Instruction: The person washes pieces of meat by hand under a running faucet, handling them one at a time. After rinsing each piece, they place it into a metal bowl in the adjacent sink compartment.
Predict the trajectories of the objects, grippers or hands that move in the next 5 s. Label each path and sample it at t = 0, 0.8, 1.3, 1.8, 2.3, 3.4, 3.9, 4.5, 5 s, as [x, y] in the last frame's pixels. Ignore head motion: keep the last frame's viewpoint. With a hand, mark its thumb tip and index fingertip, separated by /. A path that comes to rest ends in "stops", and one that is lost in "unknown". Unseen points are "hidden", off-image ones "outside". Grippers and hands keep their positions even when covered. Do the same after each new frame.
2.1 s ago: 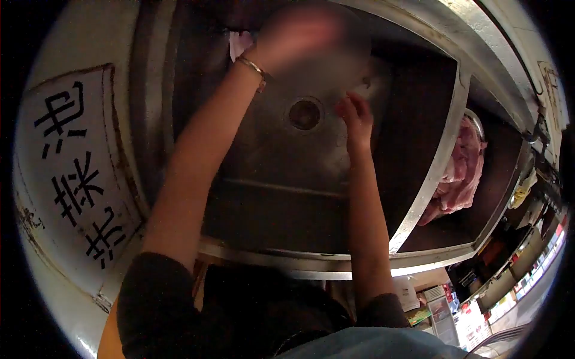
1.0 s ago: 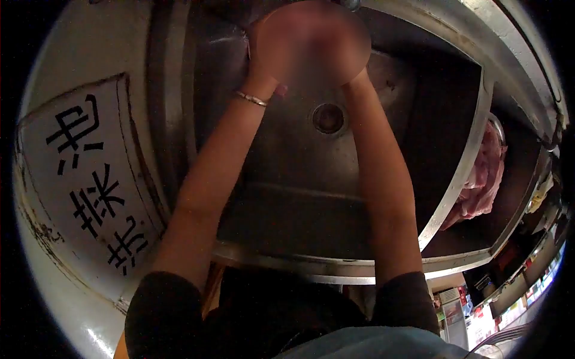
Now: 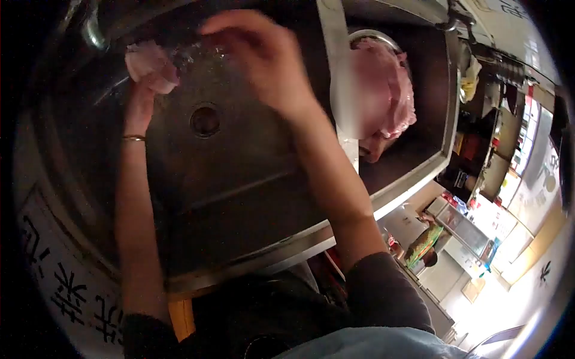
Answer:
large slab of raw pork: [151, 66] [136, 59] [102, 76] [100, 72] [99, 70] [126, 74] [128, 80] [104, 62] [122, 86]
left hand: [149, 77]/[149, 66] [128, 65]/[128, 49] [108, 81]/[103, 63] [101, 65]/[101, 59] [100, 78]/[94, 65] [123, 41]/[130, 36] [138, 69]/[136, 38] [150, 79]/[155, 74] [123, 85]/[128, 70]
right hand: [228, 42]/[214, 30] [203, 52]/[204, 29] [113, 60]/[115, 52] [117, 32]/[122, 29] [119, 41]/[116, 39] [122, 42]/[116, 33] [130, 45]/[127, 34] [125, 14]/[124, 16] [133, 86]/[139, 59]

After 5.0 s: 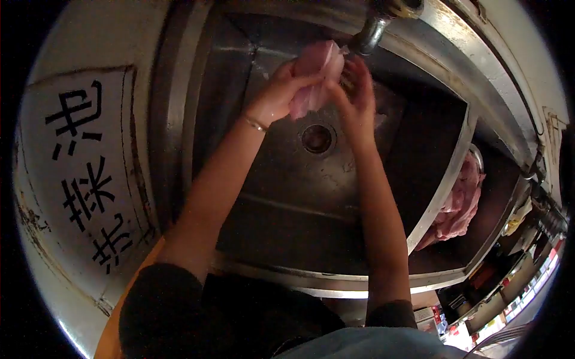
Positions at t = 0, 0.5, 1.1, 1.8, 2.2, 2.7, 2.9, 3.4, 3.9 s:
large slab of raw pork: [316, 76] [313, 68] [345, 71] [319, 57] [310, 48] [339, 78] [352, 80] [336, 77] [366, 65]
left hand: [320, 77]/[325, 66] [314, 78]/[313, 64] [344, 42]/[339, 50] [330, 57]/[325, 56] [294, 41]/[301, 19] [348, 43]/[348, 32] [364, 59]/[375, 46] [346, 39]/[339, 14] [338, 67]/[342, 51]
right hand: [327, 86]/[341, 68] [335, 31]/[338, 19] [357, 46]/[356, 34] [342, 41]/[345, 24] [325, 63]/[322, 66] [352, 57]/[349, 46] [354, 72]/[358, 61] [352, 40]/[348, 30] [412, 43]/[409, 27]

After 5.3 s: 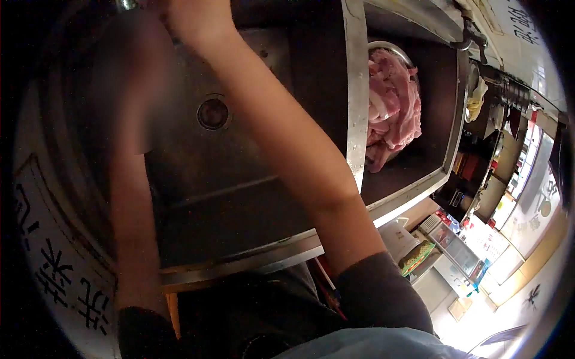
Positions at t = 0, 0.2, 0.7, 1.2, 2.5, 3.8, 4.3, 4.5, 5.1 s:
large slab of raw pork: hidden hidden hidden hidden [425, 92] [381, 105] stops
small scrap of raw meat: [213, 114] [213, 114] hidden hidden [214, 112] [141, 57] [136, 52] [141, 50] [143, 40]
left hand: [151, 49]/[157, 37] [146, 60]/[156, 51] [163, 61]/[160, 58] [129, 33]/[139, 27] [212, 112]/[215, 107] [132, 55]/[137, 47] [126, 59]/[132, 50] stops
right hand: outside outside [141, 35]/[147, 25] [140, 39]/[146, 25] [471, 118]/[462, 93] [151, 47]/[152, 38] [150, 38]/[147, 35] [151, 37]/[150, 31] [150, 33]/[150, 29]

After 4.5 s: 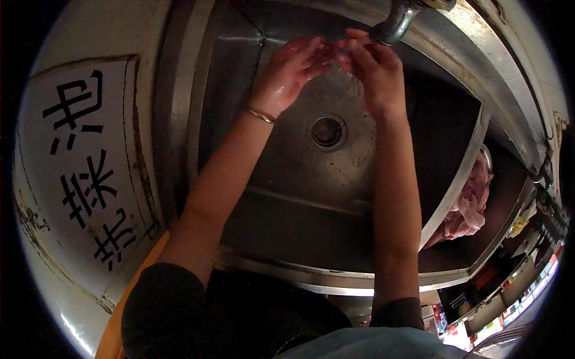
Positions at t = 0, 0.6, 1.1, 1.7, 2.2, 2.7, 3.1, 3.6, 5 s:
small scrap of raw meat: [338, 52] [348, 46] [347, 46] [343, 54] [354, 57] [353, 59] [347, 49] [349, 44] [355, 53]
left hand: [310, 44]/[320, 40] [310, 46]/[320, 40] [325, 50]/[335, 49] [321, 56]/[319, 45] [330, 75]/[329, 73] [345, 44]/[351, 36] [342, 46]/[350, 42] [334, 45]/[337, 37] [350, 45]/[350, 41]
right hand: [351, 46]/[346, 37] [355, 44]/[348, 35] [349, 45]/[347, 45] [357, 34]/[346, 31] [354, 45]/[351, 40] [350, 36]/[344, 39] [360, 40]/[351, 33] [369, 46]/[367, 40] [369, 53]/[359, 45]

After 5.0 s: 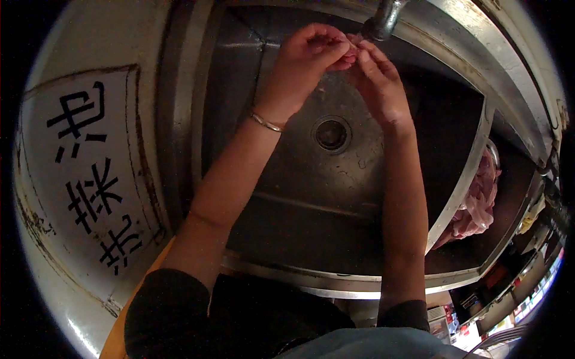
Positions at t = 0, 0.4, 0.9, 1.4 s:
left hand: [344, 44]/[344, 39] [336, 39]/[337, 35] [331, 34]/[337, 36] [339, 31]/[348, 38]

